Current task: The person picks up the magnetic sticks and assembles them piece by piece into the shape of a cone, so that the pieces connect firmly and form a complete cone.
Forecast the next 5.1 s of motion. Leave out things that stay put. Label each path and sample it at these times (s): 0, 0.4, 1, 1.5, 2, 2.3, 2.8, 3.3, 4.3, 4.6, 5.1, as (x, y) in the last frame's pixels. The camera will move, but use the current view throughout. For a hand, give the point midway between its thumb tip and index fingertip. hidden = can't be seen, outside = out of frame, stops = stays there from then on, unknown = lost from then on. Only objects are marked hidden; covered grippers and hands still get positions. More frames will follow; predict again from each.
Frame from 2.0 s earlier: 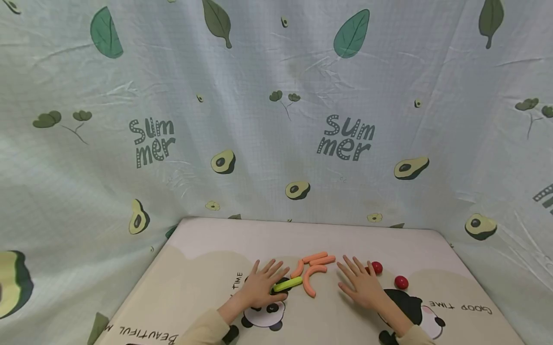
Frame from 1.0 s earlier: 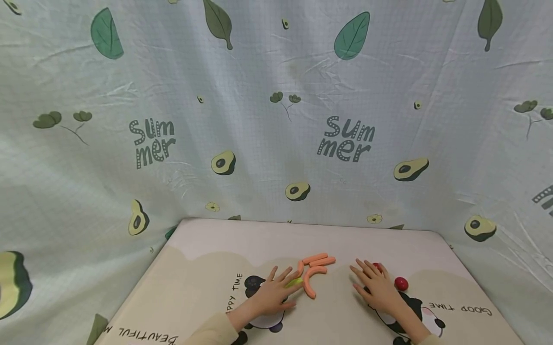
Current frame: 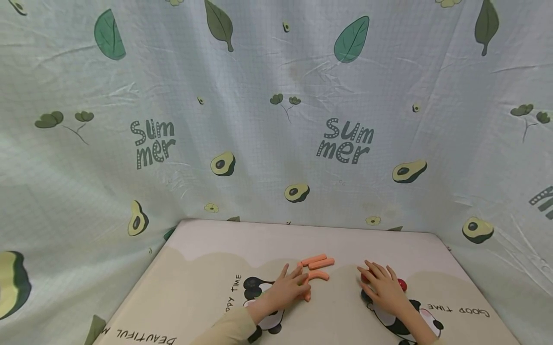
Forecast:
yellow-green magnetic stick: (278, 286) (265, 288) (245, 287) stops
curved orange magnetic stick: (308, 295) (308, 296) (305, 295) (305, 295) (305, 298) (305, 301) (307, 304) (307, 305) (306, 307) (307, 311) (307, 305)
red magnetic ball: (365, 278) (365, 278) (365, 278) (365, 278) (365, 278) (364, 277) (364, 278) (364, 277) (362, 274) (357, 279) (344, 283)
left hand: (304, 292) (306, 294) (299, 292) (299, 292) (300, 297) (299, 301) (301, 304) (300, 303) (301, 305) (301, 308) (300, 304)
right hand: (355, 277) (357, 276) (359, 274) (360, 277) (359, 278) (358, 277) (358, 278) (357, 277) (356, 276) (349, 280) (337, 284)

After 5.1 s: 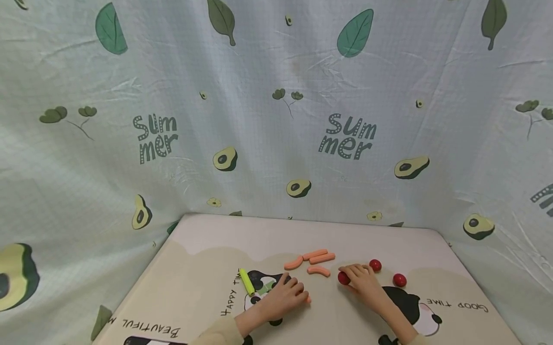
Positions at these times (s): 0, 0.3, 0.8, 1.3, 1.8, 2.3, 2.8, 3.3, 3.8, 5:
red magnetic ball: (344, 278) (338, 280) (327, 282) (321, 284) (320, 284) (321, 287) (321, 289) (319, 295) (316, 299) (315, 301)
right hand: (337, 279) (332, 282) (320, 282) (315, 285) (313, 285) (314, 288) (314, 291) (313, 296) (313, 300) (320, 285)

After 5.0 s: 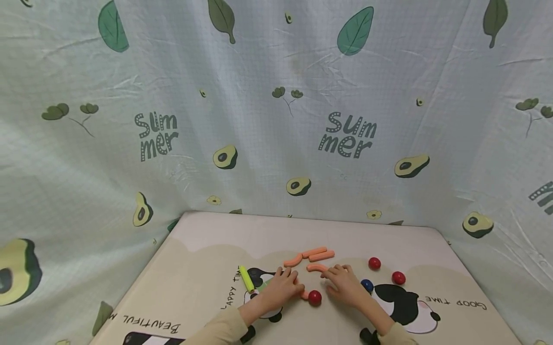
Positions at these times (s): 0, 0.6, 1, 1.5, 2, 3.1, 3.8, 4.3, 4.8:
left hand: (296, 291) (299, 297) (302, 298) (311, 298) stops
right hand: (319, 283) (316, 266) (314, 264) (311, 264) (312, 264) (310, 268) (316, 268) (320, 271) (323, 274)

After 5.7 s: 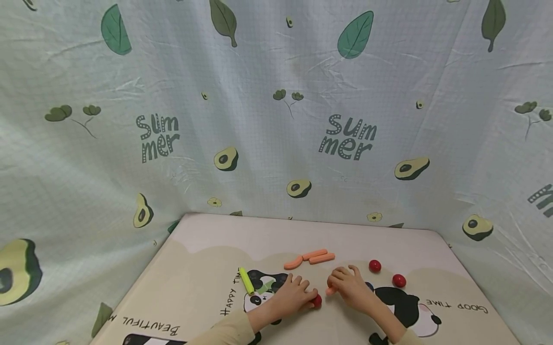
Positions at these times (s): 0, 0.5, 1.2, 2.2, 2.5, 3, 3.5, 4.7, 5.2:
curved orange magnetic stick: (331, 289) (331, 294) (327, 297) (329, 299) (329, 300) (328, 302) (329, 301) (324, 309) (319, 310)
right hand: (331, 288) (330, 292) (324, 295) (328, 297) (328, 299) (332, 296) (339, 283) (366, 259) (367, 259)

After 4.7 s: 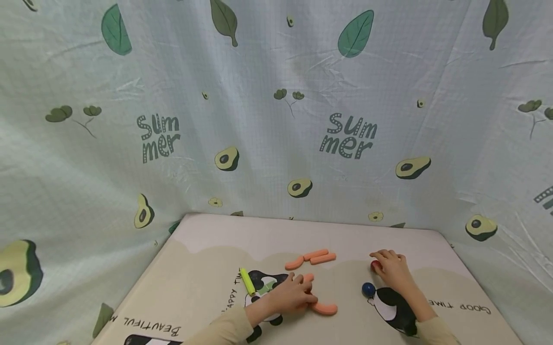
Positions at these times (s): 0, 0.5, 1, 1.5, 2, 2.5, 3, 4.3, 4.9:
red magnetic ball: (376, 266) (375, 266) (375, 266) (373, 266) (374, 265) (377, 264) (372, 265) (354, 279) (345, 288)
right hand: (368, 260) (369, 259) (366, 264) (368, 266) (369, 265) (371, 264) (367, 266) (348, 280) (338, 289)

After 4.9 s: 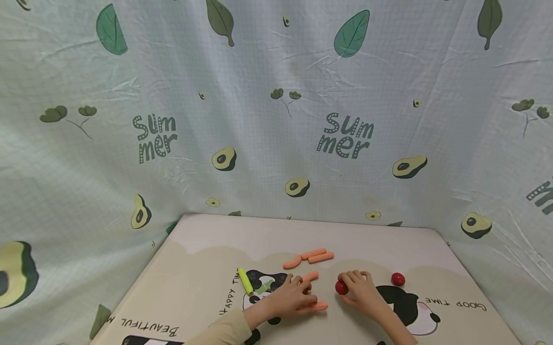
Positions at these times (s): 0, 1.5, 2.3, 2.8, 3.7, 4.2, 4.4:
red magnetic ball: (342, 287) (332, 304) (330, 311) stops
right hand: (336, 288) (325, 306) (327, 312) (328, 305) (314, 272) (304, 265) (300, 264)

